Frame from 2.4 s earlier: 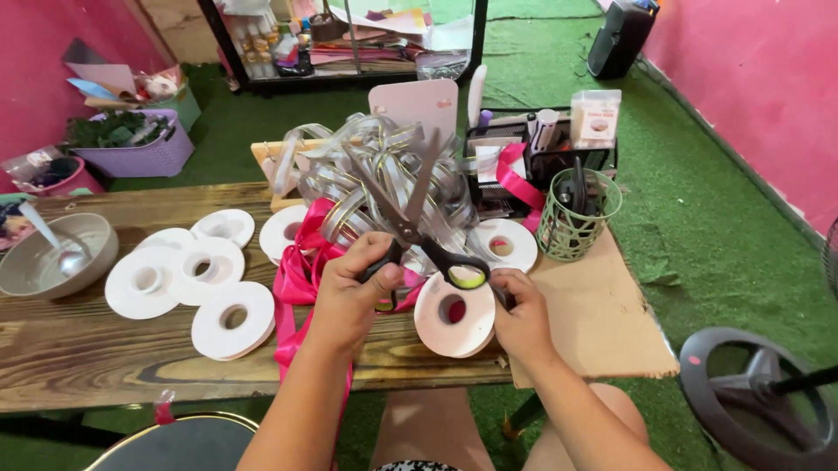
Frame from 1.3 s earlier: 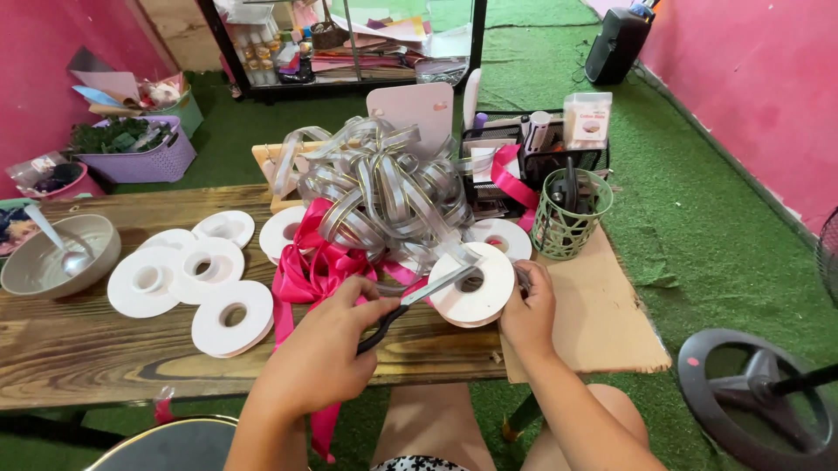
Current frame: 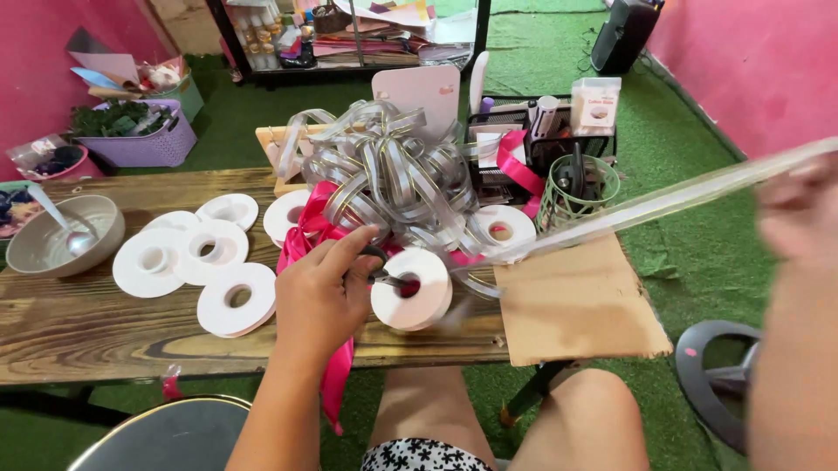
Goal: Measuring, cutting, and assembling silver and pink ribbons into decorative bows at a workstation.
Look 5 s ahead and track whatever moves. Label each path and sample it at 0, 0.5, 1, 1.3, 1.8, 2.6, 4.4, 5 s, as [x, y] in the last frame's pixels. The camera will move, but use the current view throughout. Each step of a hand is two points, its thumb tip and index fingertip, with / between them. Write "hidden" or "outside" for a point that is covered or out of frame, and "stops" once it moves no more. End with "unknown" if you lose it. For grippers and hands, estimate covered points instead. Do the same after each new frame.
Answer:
black and yellow scissors: [380, 272] [379, 267] [375, 272] [379, 268] [375, 270] [366, 288] hidden [421, 281]
white ribbon spool: [410, 288] [403, 283] [393, 279] [397, 277] [391, 277] [386, 306] [378, 312] [378, 312]
silver ribbon strip: [655, 207] [638, 290] [528, 284] [526, 281] [530, 249] [507, 296] [518, 213] [438, 251]
left hand: [376, 254]/[378, 235] [357, 260]/[377, 230] [373, 264]/[379, 241] [374, 261]/[381, 239] [371, 264]/[377, 241] [348, 286]/[369, 255] [467, 268]/[462, 268] [402, 238]/[415, 239]
right hand: [819, 143]/[817, 169] [685, 205]/[680, 213] [440, 306]/[445, 302] [460, 311]/[466, 306] [480, 273]/[489, 269] [482, 306]/[479, 310] [608, 84]/[597, 74] [466, 285]/[458, 278]

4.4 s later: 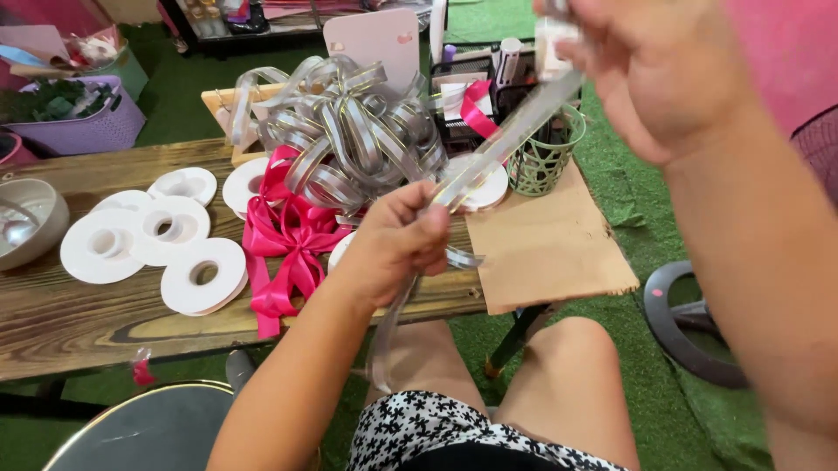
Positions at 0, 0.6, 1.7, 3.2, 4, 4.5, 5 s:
silver ribbon strip: [491, 154] [412, 206] [463, 232] [520, 180] [518, 219] [568, 204] [571, 208]
left hand: [442, 216]/[437, 218] [372, 193]/[386, 193] [425, 265]/[440, 203] [428, 272]/[432, 275] [468, 306]/[464, 304] [417, 265]/[398, 266] [403, 252]/[393, 261]
right hand: [577, 3]/outside [443, 239]/[434, 233] [517, 215]/[492, 181] [568, 132]/[559, 121] [535, 187]/[530, 174] [674, 148]/[673, 136] [682, 168]/[689, 171]

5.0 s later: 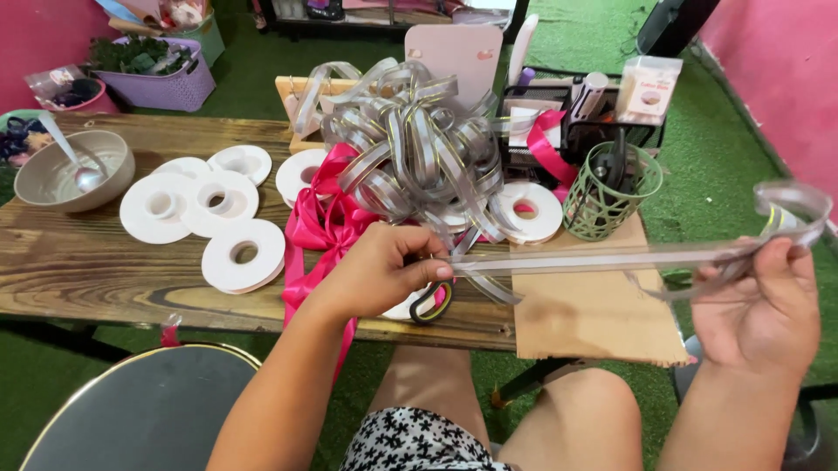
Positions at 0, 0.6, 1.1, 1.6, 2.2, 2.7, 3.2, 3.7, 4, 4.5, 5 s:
black and yellow scissors: [439, 288] [439, 288] [439, 288] [439, 288] [439, 288] [440, 260] [439, 253] [438, 257] [475, 276] [475, 313] [475, 313]
white ribbon spool: [406, 301] [406, 301] [406, 301] [406, 301] [406, 301] [406, 301] [394, 243] [390, 255] [386, 261] [394, 257] [327, 201]
silver ribbon strip: [635, 258] [601, 257] [517, 296] [126, 157] [236, 212] stops
white ribbon spool: [525, 211] [525, 211] [525, 211] [525, 211] [525, 211] [525, 211] [533, 219] [539, 232] [541, 230] [537, 236] [536, 235]
bunch of pink ribbon bows: [327, 225] [327, 225] [327, 225] [327, 225] [327, 225] [327, 225] [327, 225] [327, 225] [327, 225] [327, 225] [379, 237]
left hand: [449, 269]/[438, 275] [414, 226]/[395, 239] [516, 342]/[497, 329] [171, 179]/[156, 186] [165, 200]/[136, 205] [459, 342]/[473, 304] [441, 309]/[441, 262] [428, 282]/[450, 263] [445, 278]/[465, 270] [406, 271]/[401, 237] [304, 196]/[288, 179]
right hand: [771, 240]/[779, 245] [740, 265]/[739, 260] [517, 321]/[522, 326] [512, 300]/[508, 290] [509, 296]/[510, 287] [520, 277]/[538, 232] [513, 249]/[526, 217] [520, 251]/[530, 220] [526, 242]/[537, 220] [511, 258]/[525, 230] [502, 256]/[518, 222]

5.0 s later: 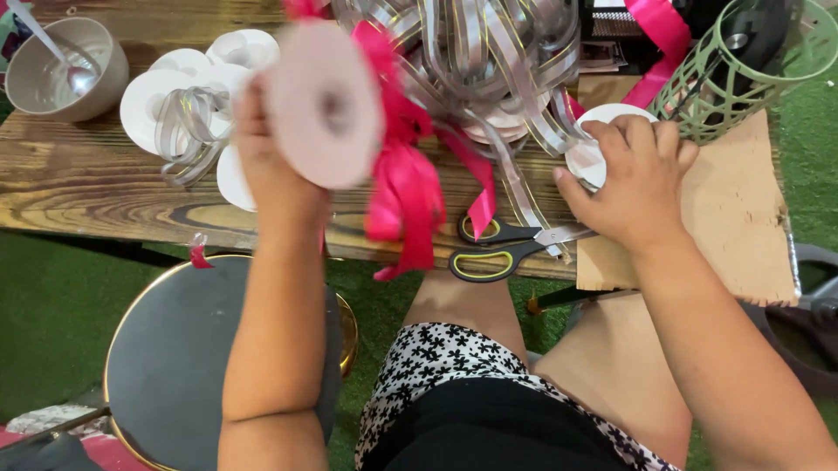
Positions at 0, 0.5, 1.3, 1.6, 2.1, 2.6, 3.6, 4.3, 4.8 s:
white ribbon spool: [326, 105] [208, 81] [165, 58] [243, 125] stops
bunch of silver ribbon bows: [478, 55] [478, 55] [478, 55] [478, 55] [472, 10] [465, 32] outside [449, 55] [514, 38]
bunch of pink ribbon bows: [399, 157] [324, 137] [336, 167] [336, 167] [416, 141] [405, 122] [374, 92] [404, 136] [445, 62]
left hand: [303, 97]/[278, 73] [182, 57]/[184, 63] [123, 24]/[135, 46] [359, 237]/[343, 114] [410, 140]/outside [426, 101]/[466, 60] outside [411, 87]/[428, 70] [427, 18]/outside
right hand: [560, 172]/[586, 126] [553, 171]/[580, 129] [567, 159]/[588, 119] stops

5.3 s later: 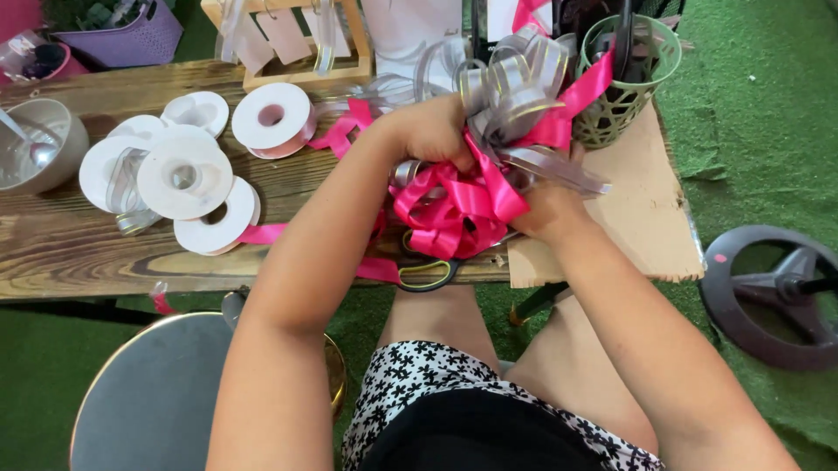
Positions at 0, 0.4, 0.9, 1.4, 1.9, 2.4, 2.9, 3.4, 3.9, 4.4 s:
white ribbon spool: [540, 153] [553, 150] [528, 154] [527, 154] [527, 156] [525, 154] [527, 157] [529, 157] [524, 167] [517, 167]
bunch of silver ribbon bows: [504, 98] [467, 61] outside [356, 13] [372, 9] [353, 57] [330, 70] [323, 93] stops
bunch of pink ribbon bows: [458, 196] [472, 173] [359, 84] [369, 81] [242, 16] [165, 56] [274, 146] [246, 170] stops
pink ribbon strip: [530, 16] [530, 16] [530, 16] [530, 16] [530, 16] [530, 16] [530, 16] [530, 16] [264, 85] [53, 139]
left hand: [460, 172]/[483, 133] [466, 144]/[472, 116] [408, 68]/[404, 26] [363, 153]/[363, 120] [334, 199]/[337, 169] [330, 97]/[333, 66] [315, 89]/[318, 58] [466, 112]/[478, 107] unknown
right hand: [489, 187]/[499, 160] [491, 194]/[498, 140] [482, 199]/[494, 121] [481, 199]/[487, 125] [482, 200]/[483, 129] [480, 198]/[480, 131] [484, 192]/[482, 150] [496, 188]/[491, 174] stops

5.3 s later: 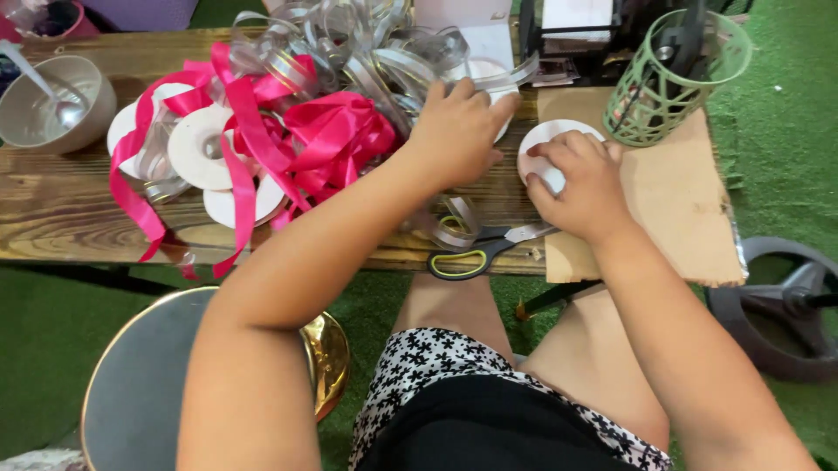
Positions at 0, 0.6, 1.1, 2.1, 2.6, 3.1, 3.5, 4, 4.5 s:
white ribbon spool: [560, 156] [562, 146] [604, 164] [570, 167] [570, 167] [570, 167] [570, 167] [571, 168] [564, 165]
bunch of silver ribbon bows: [367, 65] [367, 65] [367, 65] [370, 67] [365, 92] [371, 89] [367, 69] [365, 79] [365, 79]
bunch of pink ribbon bows: [308, 137] [308, 137] [308, 137] [255, 148] [282, 157] [246, 141] [256, 137] [230, 117] [230, 117]
stack of white ribbon spools: [484, 94] [489, 113] [592, 129] [574, 145] [574, 145] [574, 145] [574, 145] [578, 142] [565, 144]
left hand: [498, 157]/[506, 96] [487, 141]/[498, 63] [572, 182]/[613, 84] [309, 92]/[307, 74] [356, 227]/[321, 101] [305, 111]/[319, 104] [293, 78]/outside [529, 184]/[574, 143] [544, 187]/[558, 154]
right hand: [533, 179]/[530, 158] [546, 180]/[555, 119] [635, 137]/[638, 102] [606, 133]/[608, 115] [600, 133]/[604, 115] [586, 136]/[592, 123] [589, 136]/[594, 122] [606, 141]/[602, 117] [607, 126]/[591, 111]

